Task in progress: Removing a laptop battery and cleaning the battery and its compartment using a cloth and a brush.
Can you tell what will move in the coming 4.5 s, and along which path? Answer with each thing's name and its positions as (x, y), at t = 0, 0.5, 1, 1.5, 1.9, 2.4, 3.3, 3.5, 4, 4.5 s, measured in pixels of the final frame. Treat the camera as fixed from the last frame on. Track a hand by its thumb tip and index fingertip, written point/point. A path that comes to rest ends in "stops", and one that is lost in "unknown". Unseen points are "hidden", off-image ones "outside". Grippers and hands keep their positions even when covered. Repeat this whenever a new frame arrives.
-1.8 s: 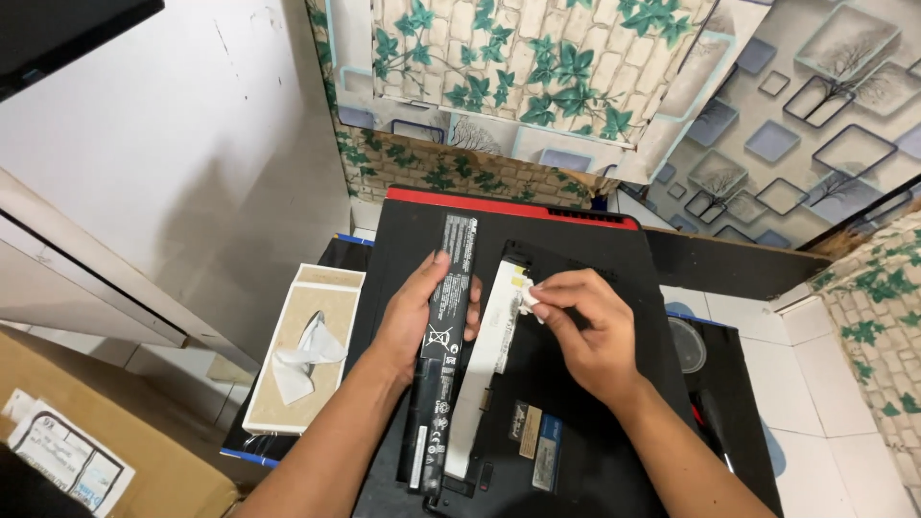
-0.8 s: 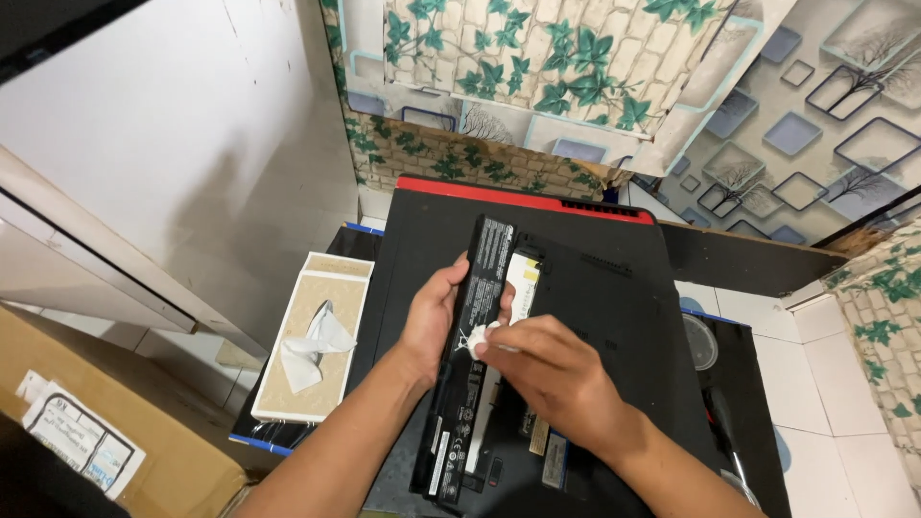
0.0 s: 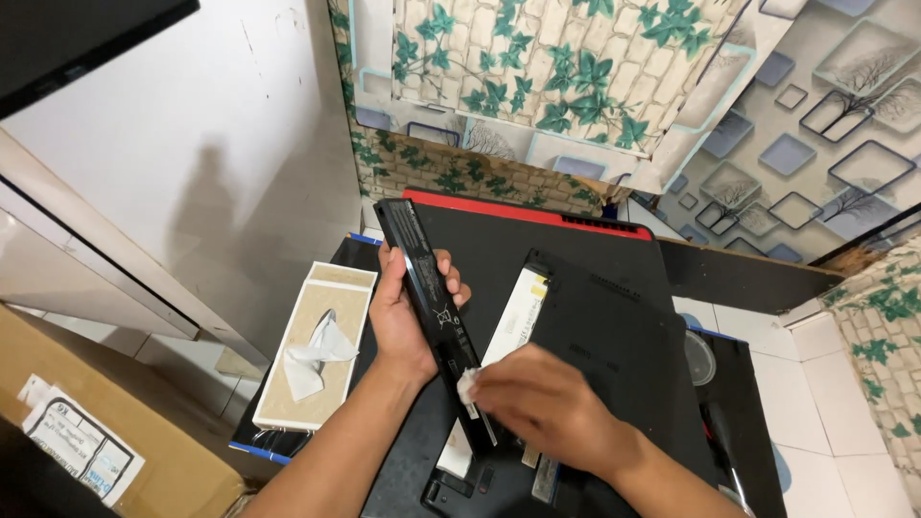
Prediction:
black laptop battery: (437, 325) (429, 324) (441, 333) (438, 329) (441, 335) (433, 325) (420, 317) (420, 312) (422, 316) (412, 307)
crumpled white tissue: (469, 386) (547, 321) (504, 364) (468, 417) (480, 387) (483, 456) (520, 453) (548, 335) (542, 323) (488, 373)
left hand: (404, 250)/(400, 259) (381, 244)/(428, 261) (408, 248)/(449, 267) (403, 245)/(440, 270) (403, 247)/(441, 273) (392, 247)/(429, 264) (369, 248)/(413, 261) (370, 243)/(415, 257) (377, 245)/(409, 254) (360, 243)/(397, 251)
right hand: (487, 405)/(473, 397) (556, 327)/(547, 325) (510, 373)/(503, 367) (490, 424)/(481, 428) (493, 398)/(487, 389) (503, 448)/(501, 463) (520, 455)/(517, 452) (554, 334)/(546, 328) (545, 324)/(539, 317) (488, 370)/(486, 369)

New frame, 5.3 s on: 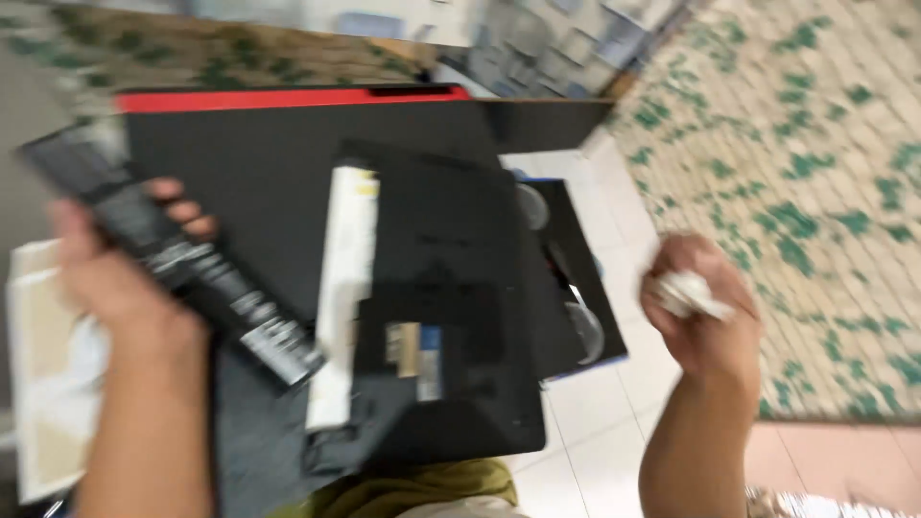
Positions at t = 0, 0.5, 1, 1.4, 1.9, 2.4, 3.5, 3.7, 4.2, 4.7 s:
black laptop battery: (176, 259) (190, 332) (169, 326) (196, 272) (209, 265) (203, 257) (194, 263) stops
orange-handled paintbrush: hidden (556, 265) (544, 295) (551, 289) (542, 208) (356, 214) (651, 204) (602, 274) (556, 282) (680, 246)
left hand: (64, 203)/(149, 189) (176, 213)/(186, 202) (200, 170)/(218, 193) (106, 200)/(165, 170) (100, 205)/(154, 171) (85, 206)/(171, 200) (69, 216)/(142, 211) (92, 224)/(156, 207) (107, 218)/(169, 205) (112, 218)/(170, 213)
right hand: (697, 266)/(670, 284) (642, 331)/(634, 331) (538, 303)/(543, 292) (550, 292)/(539, 271) (585, 239)/(558, 200) (409, 237)/(402, 215) (664, 255)/(670, 238) (612, 301)/(618, 292) (551, 304)/(556, 295) (658, 312)/(666, 265)

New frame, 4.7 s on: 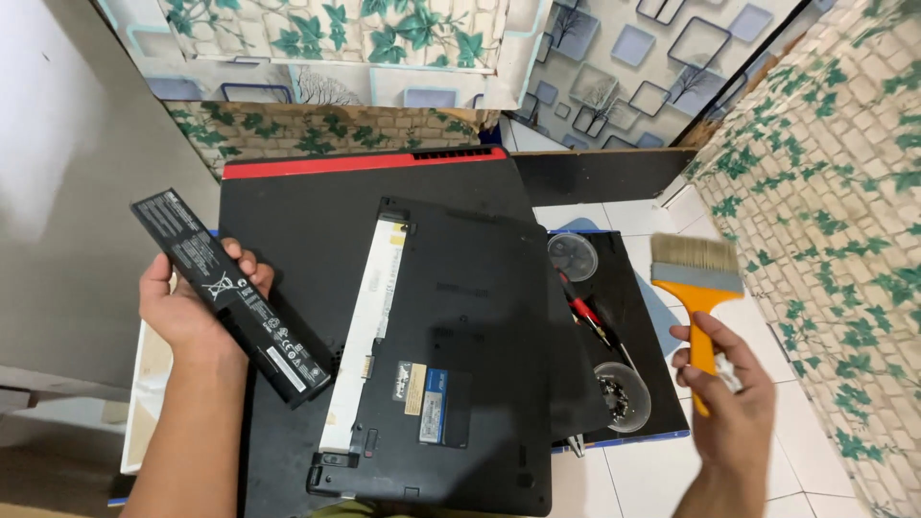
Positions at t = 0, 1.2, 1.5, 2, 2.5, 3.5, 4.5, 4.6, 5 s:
orange-handled paintbrush: (698, 299) (576, 225) (589, 208) (579, 199) (574, 232) (575, 220) (575, 214) (577, 198) (576, 211)
right hand: (680, 372)/(693, 319) (590, 216)/(573, 221) (602, 199)/(583, 208) (594, 191)/(576, 201) (600, 204)/(577, 215) (603, 190)/(577, 200) stops

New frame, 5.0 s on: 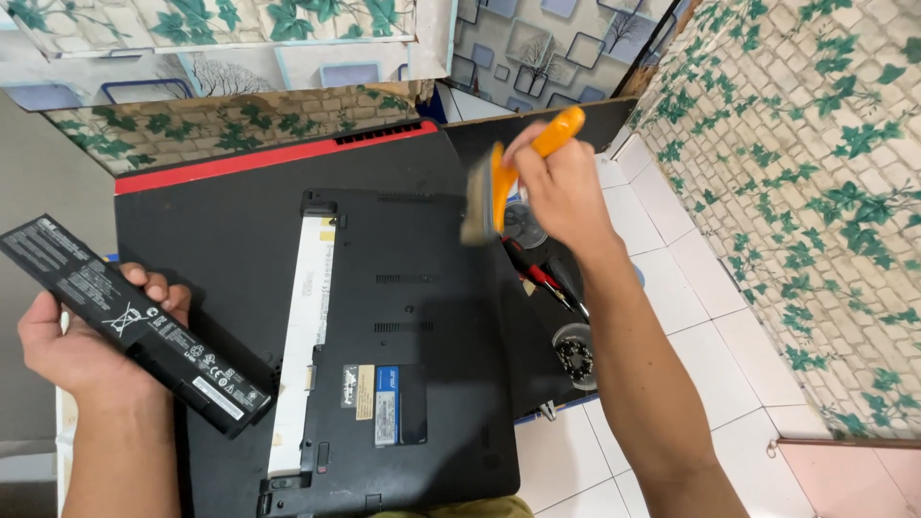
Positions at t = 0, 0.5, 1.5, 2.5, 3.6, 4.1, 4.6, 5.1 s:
black laptop battery: (137, 325) (144, 331) (144, 332) (153, 335) (144, 331) (126, 329) (133, 329) (142, 326)
orange-handled paintbrush: (508, 181) (521, 151) (594, 279) (559, 419) (540, 431) (534, 438) (565, 368) (556, 273)
left hand: (58, 291)/(113, 279) (80, 280)/(102, 253) (85, 282)/(105, 263) (96, 288)/(118, 284) (51, 300)/(113, 290) (46, 301)/(102, 292) (50, 299)/(111, 288) (56, 298)/(116, 288)
right hand: (527, 155)/(506, 171) (532, 136)/(521, 155) (629, 261)/(623, 269) (573, 421)/(567, 425) (552, 411)/(555, 420) (574, 409)/(558, 421) (590, 377)/(584, 385) (568, 299)/(560, 290)

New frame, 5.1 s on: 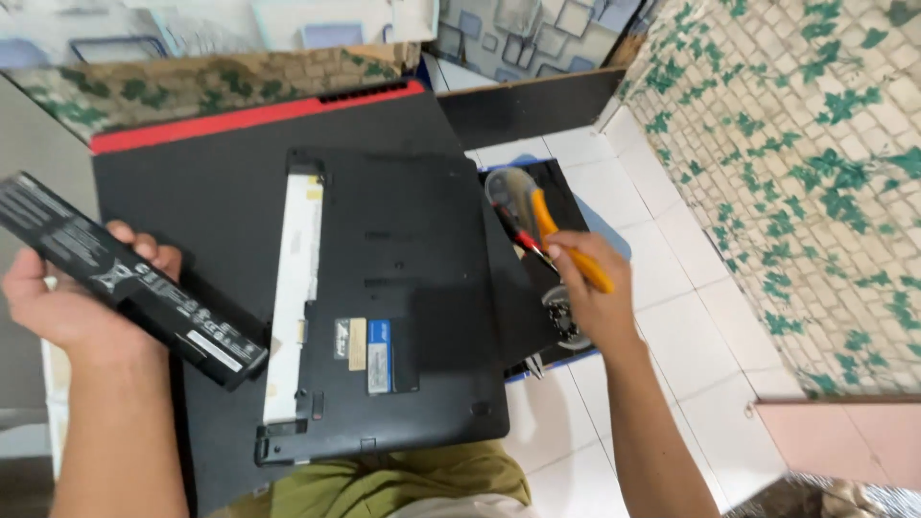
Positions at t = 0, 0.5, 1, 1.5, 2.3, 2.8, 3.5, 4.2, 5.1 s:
black laptop battery: (127, 281) (126, 276) (125, 274) (130, 274) (131, 279) (135, 274) (132, 268) (241, 302) (199, 300)
crumpled white tissue: hidden hidden hidden (563, 319) (533, 284) (508, 255) (462, 300) (409, 353) (414, 352)
orange-handled paintbrush: (544, 224) (536, 285) hidden hidden (505, 223) hidden hidden (501, 219) (501, 219)
left hand: (34, 249)/(97, 241) (10, 223)/(113, 214) (18, 222)/(84, 220) (28, 219)/(85, 221) (21, 227)/(106, 213) (37, 221)/(90, 218) (25, 207)/(86, 208) (263, 220)/(230, 210) (182, 206)/(246, 206)
right hand: (555, 250)/(548, 242) (528, 300)/(508, 267) (527, 326)/(507, 279) (545, 302)/(527, 296) (515, 287)/(509, 286) (516, 263)/(492, 235) (283, 487)/(286, 467) (426, 352)/(401, 337) (430, 348)/(403, 335)

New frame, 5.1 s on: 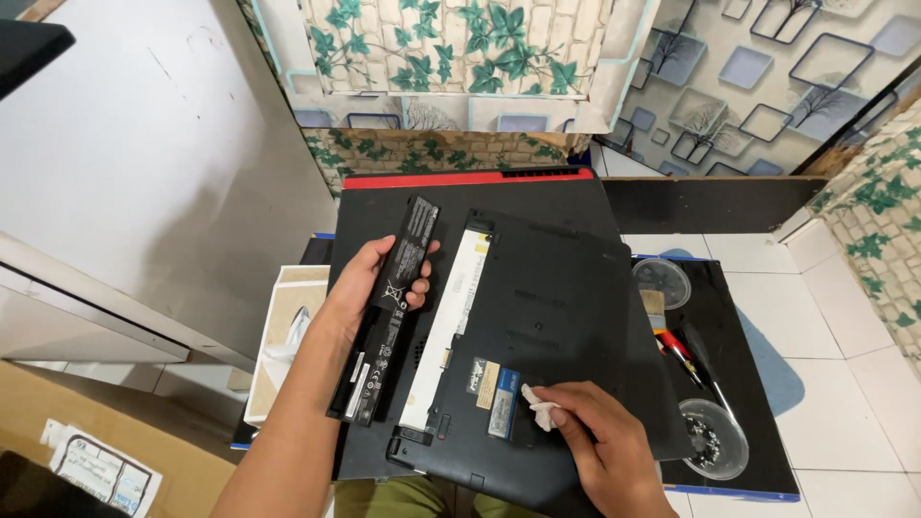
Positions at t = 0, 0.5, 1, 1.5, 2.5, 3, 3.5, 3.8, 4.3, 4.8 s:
black laptop battery: (386, 309) (404, 310) (417, 317) (426, 317) (428, 322) (423, 322) (424, 323) (424, 324) (419, 322) (426, 329)
left hand: (398, 238)/(437, 247) (414, 246)/(414, 239) (430, 264)/(422, 237) (440, 269)/(424, 236) (441, 273)/(424, 242) (441, 272)/(429, 239) (443, 273)/(431, 242) (443, 273)/(434, 242) (440, 274)/(435, 242) (462, 284)/(427, 245)

